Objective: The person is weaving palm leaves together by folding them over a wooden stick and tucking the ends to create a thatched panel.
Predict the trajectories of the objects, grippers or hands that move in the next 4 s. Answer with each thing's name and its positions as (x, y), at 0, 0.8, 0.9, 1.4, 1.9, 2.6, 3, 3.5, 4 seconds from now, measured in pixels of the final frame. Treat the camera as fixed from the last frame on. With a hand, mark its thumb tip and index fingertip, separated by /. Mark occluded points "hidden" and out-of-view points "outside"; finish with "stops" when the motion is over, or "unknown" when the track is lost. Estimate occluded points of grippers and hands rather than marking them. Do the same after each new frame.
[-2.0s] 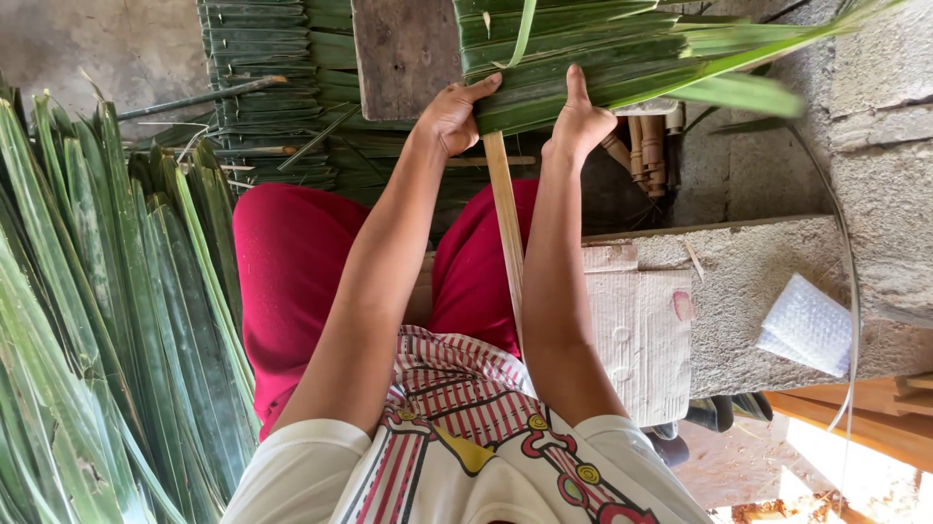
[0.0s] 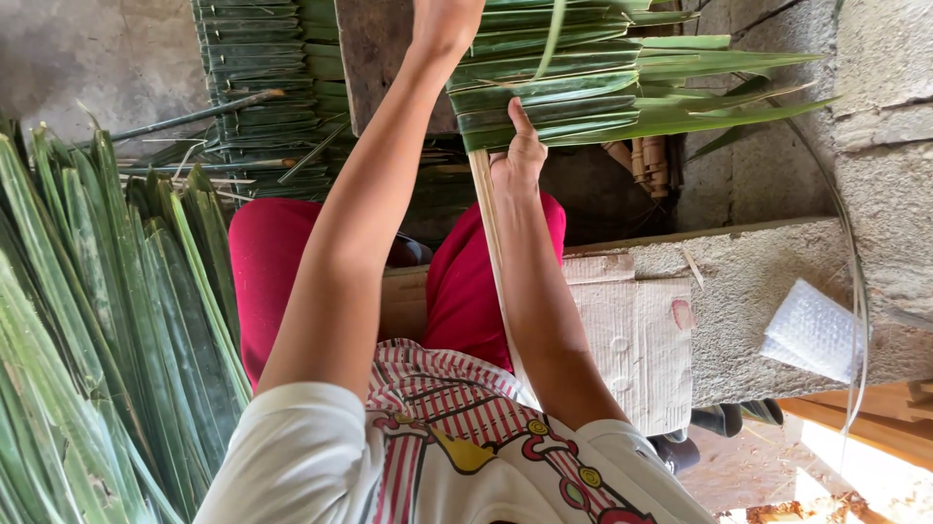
thatched palm leaf panel on a wooden stick: (551, 70) (555, 77) (554, 76) (552, 81) (549, 52) (549, 42) (547, 55) (539, 62) (537, 64)
thin pale stitching strip: (554, 32) (574, 107) (562, 93) (617, 151) (594, 58) (685, 69) (628, 90) stops
left hand: outside (481, 89)/(476, 90) (480, 92)/(475, 96) (480, 100)/(476, 106) (477, 103)/(471, 113) (470, 154)/(473, 163) (447, 118)/(450, 115) (467, 134)/(477, 141) (475, 136)/(479, 134)

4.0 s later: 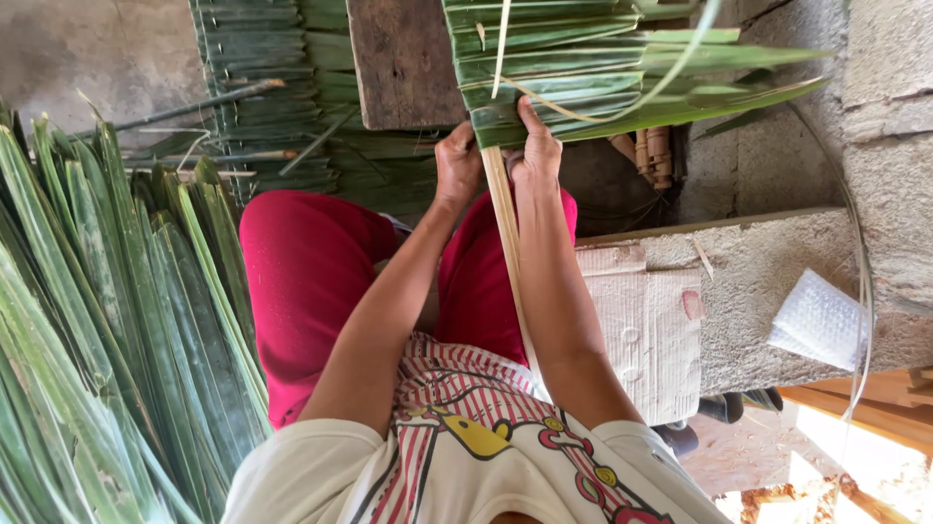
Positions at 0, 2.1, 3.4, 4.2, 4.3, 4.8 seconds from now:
thatched palm leaf panel on a wooden stick: (551, 64) (570, 63) (558, 45) (562, 53) stops
thin pale stitching strip: (649, 95) (514, 45) (563, 54) (599, 79) (571, 58) (616, 195)
left hand: (489, 137)/(493, 134) (501, 9)/(490, 12) (526, 117)/(525, 103) (535, 138)/(543, 127) (530, 132)/(536, 126) (564, 267)/(567, 263)
right hand: (528, 99)/(530, 114) (531, 100)/(529, 111) (508, 107)/(510, 68) (521, 102)/(507, 61) (520, 104)/(507, 60) (525, 92)/(503, 48)

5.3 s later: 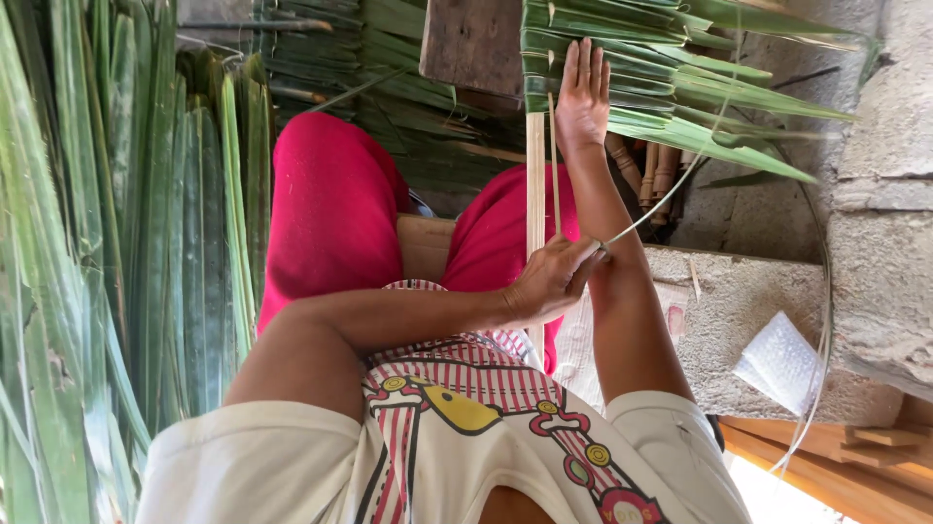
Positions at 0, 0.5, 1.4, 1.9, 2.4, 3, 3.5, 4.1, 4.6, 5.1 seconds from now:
thatched palm leaf panel on a wooden stick: (624, 61) (632, 67) (653, 48) (643, 42) (498, 50) stops
thin pale stitching strip: (659, 204) (756, 89) (756, 89) (756, 89) (756, 89) (756, 89) hidden hidden hidden hidden
light green palm leaf: hidden hidden hidden hidden (274, 166) (274, 166) (269, 161) (288, 200) (247, 207) (203, 206)
left hand: (598, 262)/(604, 258) (551, 203)/(548, 198) (579, 189)/(574, 203) (564, 169)/(560, 184) (292, 235)/(279, 237) (267, 236)/(264, 240) (266, 229)/(268, 234) (296, 230)/(278, 217) (261, 223)/(265, 222) (211, 204)/(239, 203)
right hand: (586, 90)/(579, 39) (619, 121)/(580, 140) (739, 124)/(728, 120) (728, 134)/(701, 123) (455, 150)/(431, 160) (329, 140)/(325, 127) (322, 147)/(318, 145) (322, 155)/(301, 143) (304, 148)/(324, 131) (322, 167)/(296, 167)

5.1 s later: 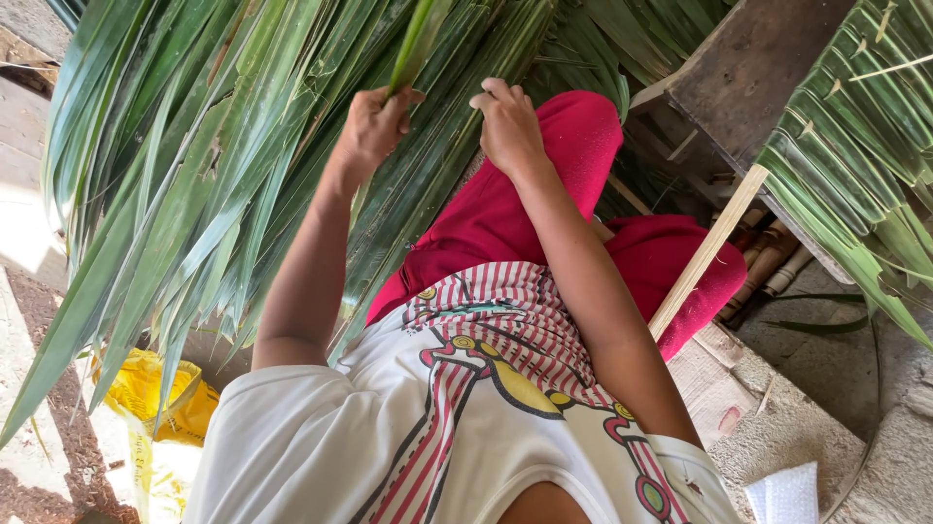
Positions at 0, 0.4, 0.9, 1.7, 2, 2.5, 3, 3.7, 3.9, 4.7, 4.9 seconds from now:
light green palm leaf: (397, 90) (411, 106) (462, 122) (374, 84) (378, 86) (366, 74) (369, 66) hidden hidden hidden (273, 65)
left hand: (407, 93)/(423, 106) (416, 92)/(442, 97) (474, 146)/(467, 125) (378, 115)/(367, 106) (398, 115)/(364, 98) (385, 107)/(361, 103) (387, 104)/(364, 100) unknown
right hand: (500, 118)/(476, 103) (487, 100)/(482, 85) (493, 105)/(484, 74) (491, 109)/(481, 92) (489, 107)/(477, 87) (497, 101)/(486, 85) (501, 100)/(489, 85) stops

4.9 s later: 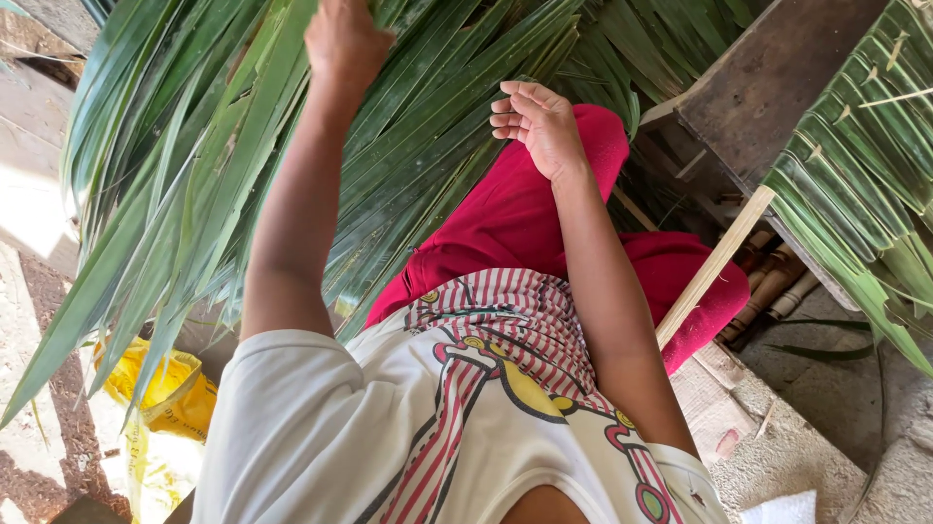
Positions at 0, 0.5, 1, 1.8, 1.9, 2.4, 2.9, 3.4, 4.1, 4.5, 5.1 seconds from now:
light green palm leaf: (292, 58) (339, 8) (426, 55) (433, 80) (433, 80) (478, 83) (511, 89) (504, 88) (413, 72) (398, 54) (370, 26)
dark green palm leaf: hidden hidden (487, 80) (487, 80) (487, 80) (487, 80) (487, 80) (487, 80) (487, 80) (513, 82) (563, 124)
left hand: (380, 36)/(360, 32) (331, 8)/(334, 8) (440, 92)/(434, 89) (453, 106)/(434, 106) (455, 103)/(432, 111) (480, 97)/(470, 73) (494, 114)/(487, 90) (484, 102)/(478, 83) (434, 77)/(433, 78) (419, 67)/(420, 61) (403, 47)/(403, 36)
right hand: (514, 96)/(503, 84) (514, 97)/(503, 85) (531, 85)/(523, 77) (514, 75)/(514, 85) (515, 79)/(516, 87) (526, 81)/(528, 75) (548, 80)/(525, 67) (533, 84)/(525, 77) (554, 69)/(583, 78) (548, 66)/(552, 77) (640, 71)/(633, 71)

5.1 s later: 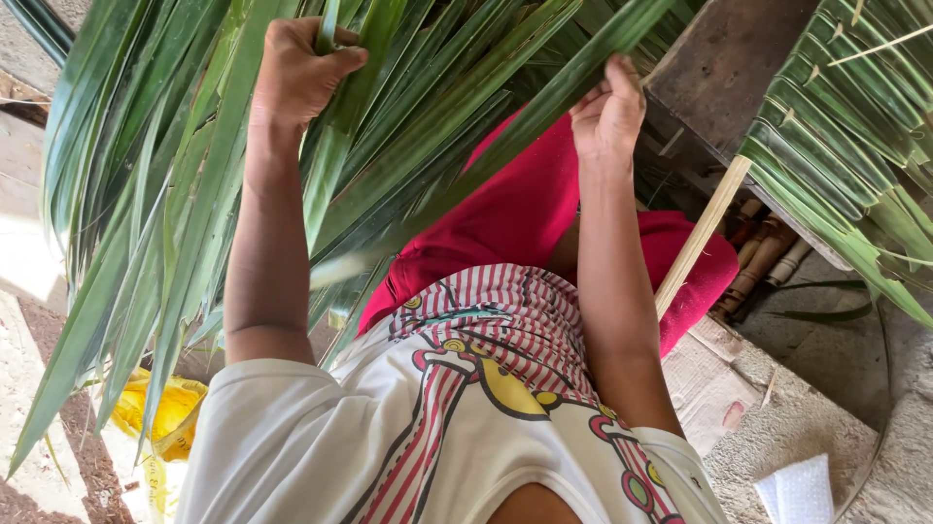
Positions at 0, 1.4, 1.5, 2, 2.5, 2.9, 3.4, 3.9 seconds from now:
light green palm leaf: (329, 41) (458, 95) (458, 95) (436, 82) (441, 93) (446, 94) (447, 102) (431, 95)
dark green palm leaf: (532, 119) hidden (609, 101) (588, 108) (590, 109) (599, 114) (554, 121) (506, 134)
left hand: (366, 58)/(365, 47) (481, 122)/(481, 115) (479, 122)/(480, 112) (457, 107)/(455, 101) (464, 120)/(458, 117) (465, 124)/(462, 122) (464, 133)/(464, 129) (449, 111)/(446, 122)
right hand: (608, 56)/(601, 57) (525, 90)/(526, 62) (522, 98)/(516, 72) (515, 107)/(513, 81) (520, 103)/(512, 92) (525, 99)/(517, 100) (492, 98)/(487, 93) (492, 100)/(477, 95)

